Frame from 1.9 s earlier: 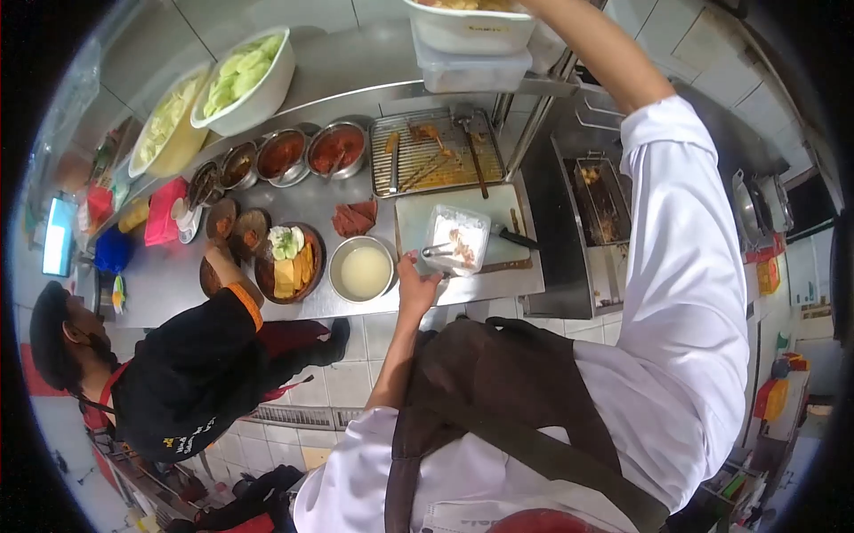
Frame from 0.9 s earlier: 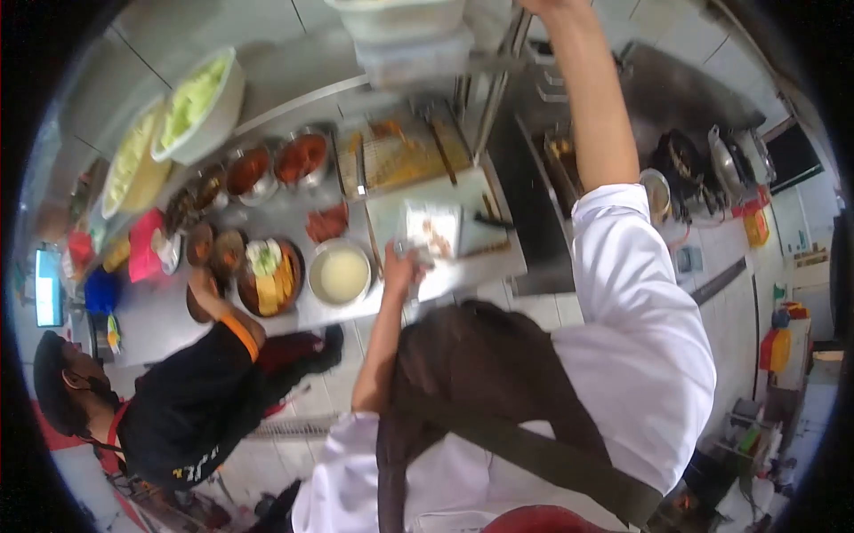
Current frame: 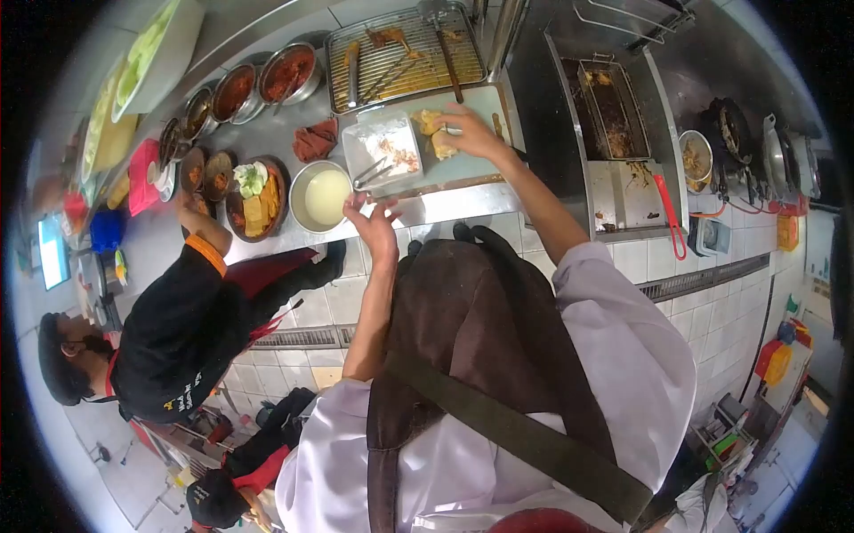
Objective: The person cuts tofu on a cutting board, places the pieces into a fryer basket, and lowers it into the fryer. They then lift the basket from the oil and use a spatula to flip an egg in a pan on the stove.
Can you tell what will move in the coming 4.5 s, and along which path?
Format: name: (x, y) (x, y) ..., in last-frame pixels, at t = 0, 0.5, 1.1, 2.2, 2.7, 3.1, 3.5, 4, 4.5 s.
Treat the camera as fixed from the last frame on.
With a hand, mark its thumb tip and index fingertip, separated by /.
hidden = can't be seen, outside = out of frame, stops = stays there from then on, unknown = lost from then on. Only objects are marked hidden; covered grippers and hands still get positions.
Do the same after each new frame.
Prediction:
black-handled kitchen knife: (488, 146) (488, 152) (479, 161) (468, 151) (464, 144) (481, 170) (497, 194) (512, 159) (490, 101)
yellow tofu pieces: (435, 133) (453, 142) (459, 147) (464, 143) (464, 143) (468, 143) (475, 135) (480, 138) (470, 142)
left hand: (385, 199)/(361, 187) (459, 155)/(454, 133) (460, 154)/(458, 142) (457, 148)/(455, 139) (459, 149)/(457, 139) (465, 145)/(463, 135) (470, 138)/(472, 125) (479, 143)/(476, 131) (467, 155)/(469, 133)
right hand: (447, 142)/(439, 118) (509, 166)/(508, 154) (499, 184)/(503, 177) (486, 176)/(490, 170) (480, 168)/(484, 162) (496, 193)/(500, 186) (508, 217)/(515, 212) (512, 180)/(521, 180) (481, 129)/(500, 114)

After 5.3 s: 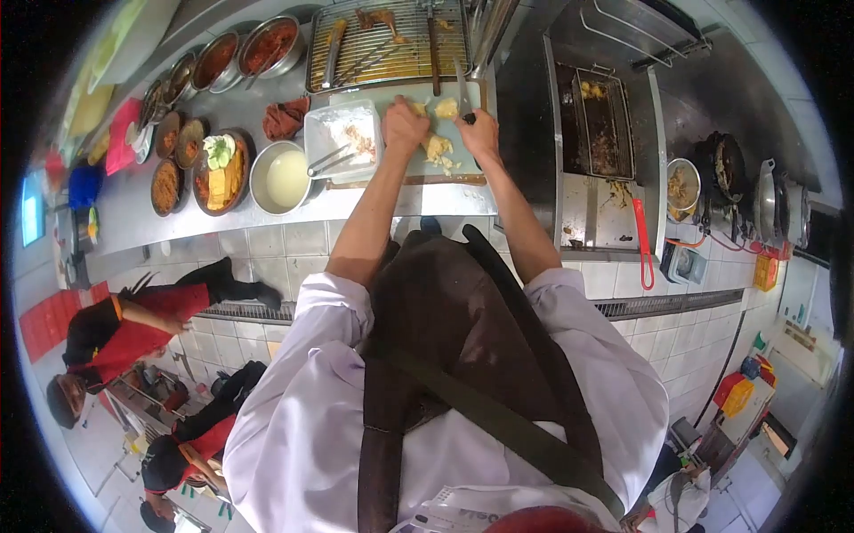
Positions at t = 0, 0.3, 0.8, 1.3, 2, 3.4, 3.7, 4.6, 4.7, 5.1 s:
black-handled kitchen knife: (463, 96) (447, 141) (423, 130) (420, 138) (415, 128) (427, 172) (444, 189) (476, 104) (478, 103) (457, 133)
yellow tofu pieces: (424, 120) (423, 128) (423, 125) (425, 127) (424, 121) (427, 128) (435, 128) (444, 133) (443, 132) (434, 132)
left hand: (424, 118)/(406, 100) (416, 120)/(407, 108) (411, 120)/(407, 111) (410, 122)/(406, 109) (411, 118)/(408, 109) (412, 124)/(412, 106) (427, 125)/(423, 111) (441, 141)/(436, 124) (436, 142)/(433, 124) (426, 139)/(425, 120)
right hand: (456, 119)/(469, 110) (446, 153)/(452, 142) (437, 165)/(437, 155) (432, 165)/(433, 163) (426, 155)/(425, 154) (427, 196)/(431, 186) (442, 216)/(451, 204) (457, 136)/(474, 124) (460, 134)/(476, 122) (453, 159)/(463, 148)

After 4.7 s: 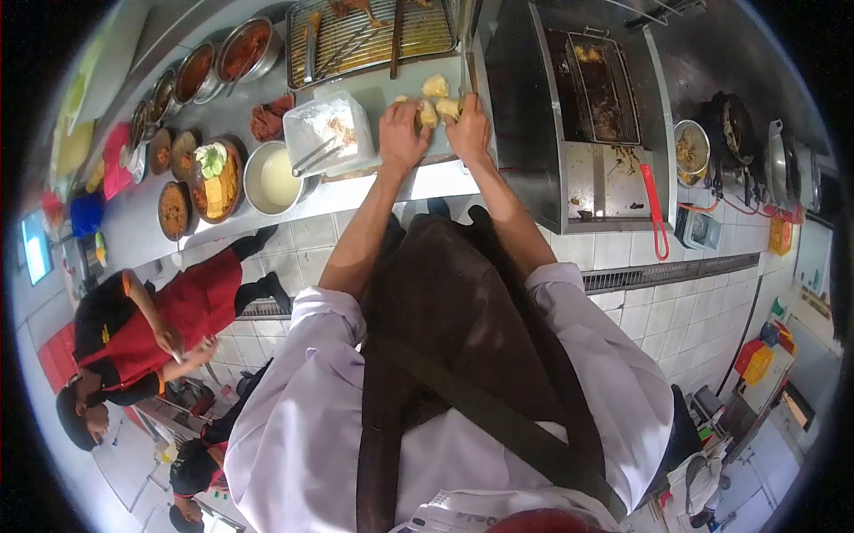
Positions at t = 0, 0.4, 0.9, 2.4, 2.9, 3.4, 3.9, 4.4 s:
black-handled kitchen knife: (464, 77) (446, 111) (432, 130) (445, 150) (439, 140) (406, 138) (403, 130) (413, 147)
yellow tofu pieces: (431, 112) (422, 113) (430, 123) (432, 124) (421, 128) stops
left hand: (424, 123)/(419, 105) (415, 121)/(412, 101) (421, 132)/(417, 117) (424, 128)/(417, 116) (409, 137)/(405, 119) (401, 145)/(397, 131) (400, 144)/(397, 132) (396, 140)/(397, 131)
right hand: (450, 111)/(465, 98) (445, 138)/(454, 126) (448, 154)/(451, 145) (456, 176)/(464, 170) (447, 174)/(457, 167) (422, 166)/(425, 160) (420, 156)/(422, 150) (428, 178)/(433, 169)

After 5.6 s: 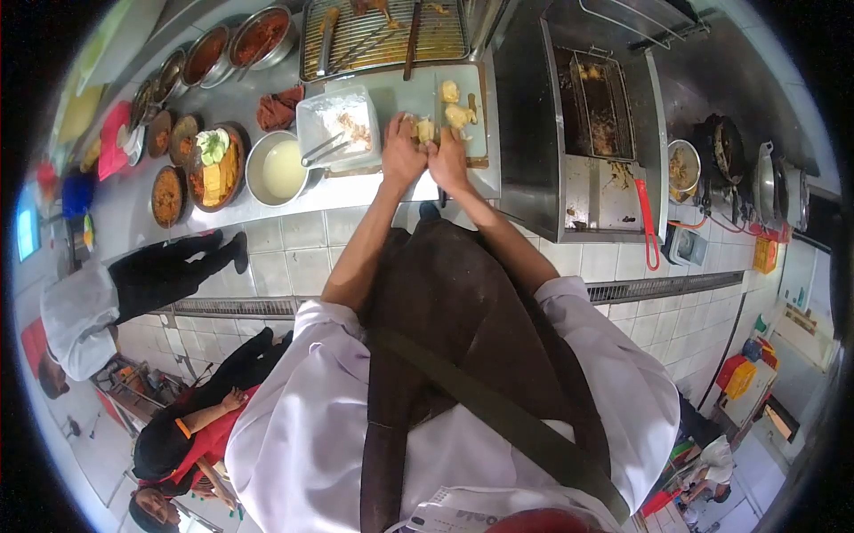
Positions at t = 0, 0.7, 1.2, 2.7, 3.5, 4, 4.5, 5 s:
black-handled kitchen knife: (440, 112) (439, 130) (452, 137) (440, 121) (421, 130) (421, 129) (418, 128) (426, 134)
left hand: (420, 137)/(414, 113) (418, 125)/(427, 107) (433, 131)/(435, 113) (419, 146)/(399, 121) (414, 140)/(390, 120) (420, 137)/(401, 117) stops
right hand: (432, 137)/(440, 126) (429, 147)/(438, 142) (452, 152)/(458, 149) (462, 151)/(458, 137) (443, 149)/(443, 143) (453, 148)/(453, 143) (442, 145)/(441, 140) (455, 158)/(455, 153)

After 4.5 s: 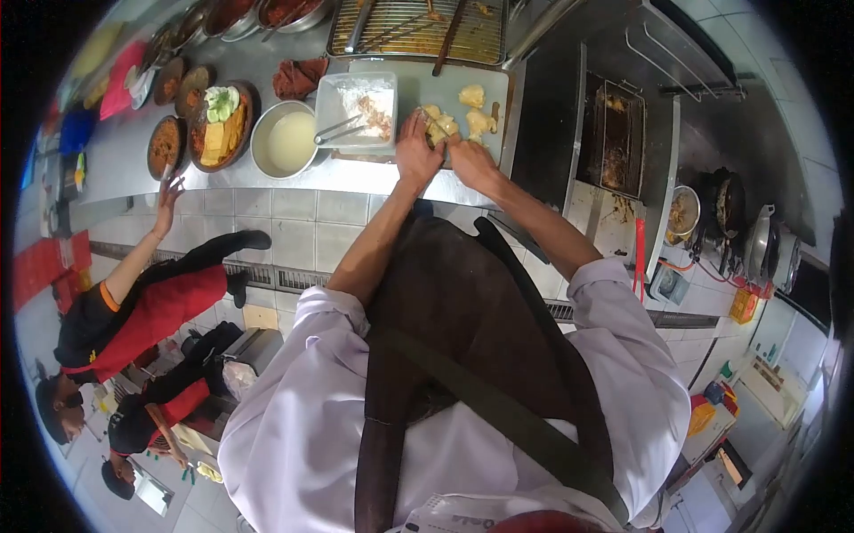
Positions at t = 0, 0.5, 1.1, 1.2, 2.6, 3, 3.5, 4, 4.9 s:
black-handled kitchen knife: (439, 127) (445, 134) (461, 157) (463, 159) (501, 137) (485, 134) (483, 147) (513, 195) (486, 135)
yellow tofu pieces: (438, 124) (441, 127) (443, 129) (443, 124) (472, 128) (475, 126) (474, 132) (477, 129) (466, 122)
left hand: (441, 137)/(426, 113) (440, 138)/(427, 114) (439, 134)/(428, 110) (437, 130)/(427, 106) (472, 133)/(472, 121) (473, 131)/(471, 123) (471, 132)/(468, 126) (476, 127)/(479, 119) (467, 125)/(466, 110)
right hand: (459, 149)/(459, 143) (469, 164)/(470, 158) (476, 187)/(481, 183) (479, 195)/(486, 190) (501, 165)/(503, 164) (499, 155)/(501, 155) (494, 175)/(499, 172) (508, 205)/(519, 203) (494, 163)/(503, 160)

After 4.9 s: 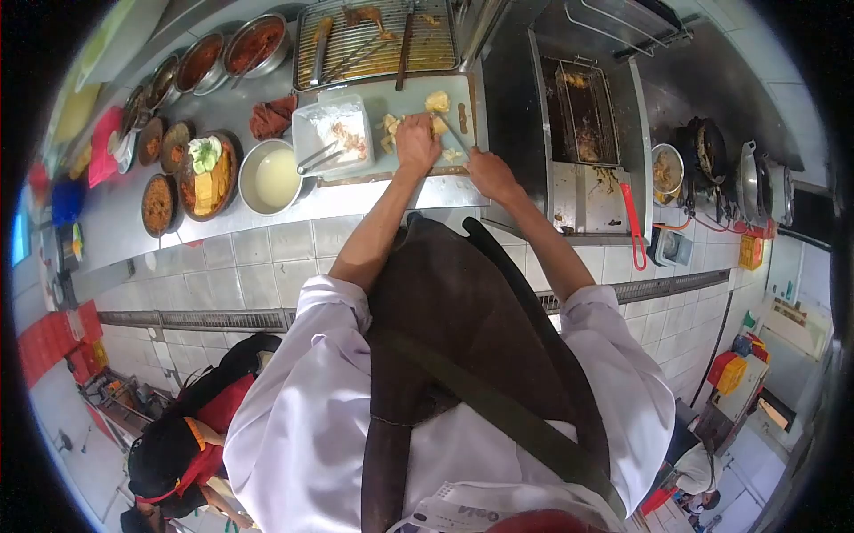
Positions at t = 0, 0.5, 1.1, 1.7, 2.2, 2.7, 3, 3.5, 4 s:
black-handled kitchen knife: (456, 136) (441, 129) (456, 166) (474, 161) (455, 164) (584, 200) (682, 286) (682, 224) (682, 224)
yellow tofu pieces: (435, 127) (434, 125) (429, 127) (412, 133) (427, 125) (422, 128) (425, 136) stops
left hand: (437, 131)/(433, 116) (433, 131)/(430, 119) (430, 129)/(429, 116) (453, 168)/(456, 155) (426, 121)/(426, 105) (448, 106)/(453, 88) (450, 93)/(445, 80) (470, 184)/(450, 182) (505, 216)/(485, 211)
right hand: (470, 161)/(478, 156) (453, 156)/(459, 152) (463, 195)/(470, 189) (474, 181)/(479, 181) (458, 177)/(466, 177) (574, 203)/(584, 204) (668, 275)/(669, 277) (686, 219)/(687, 218) (687, 219)/(689, 219)

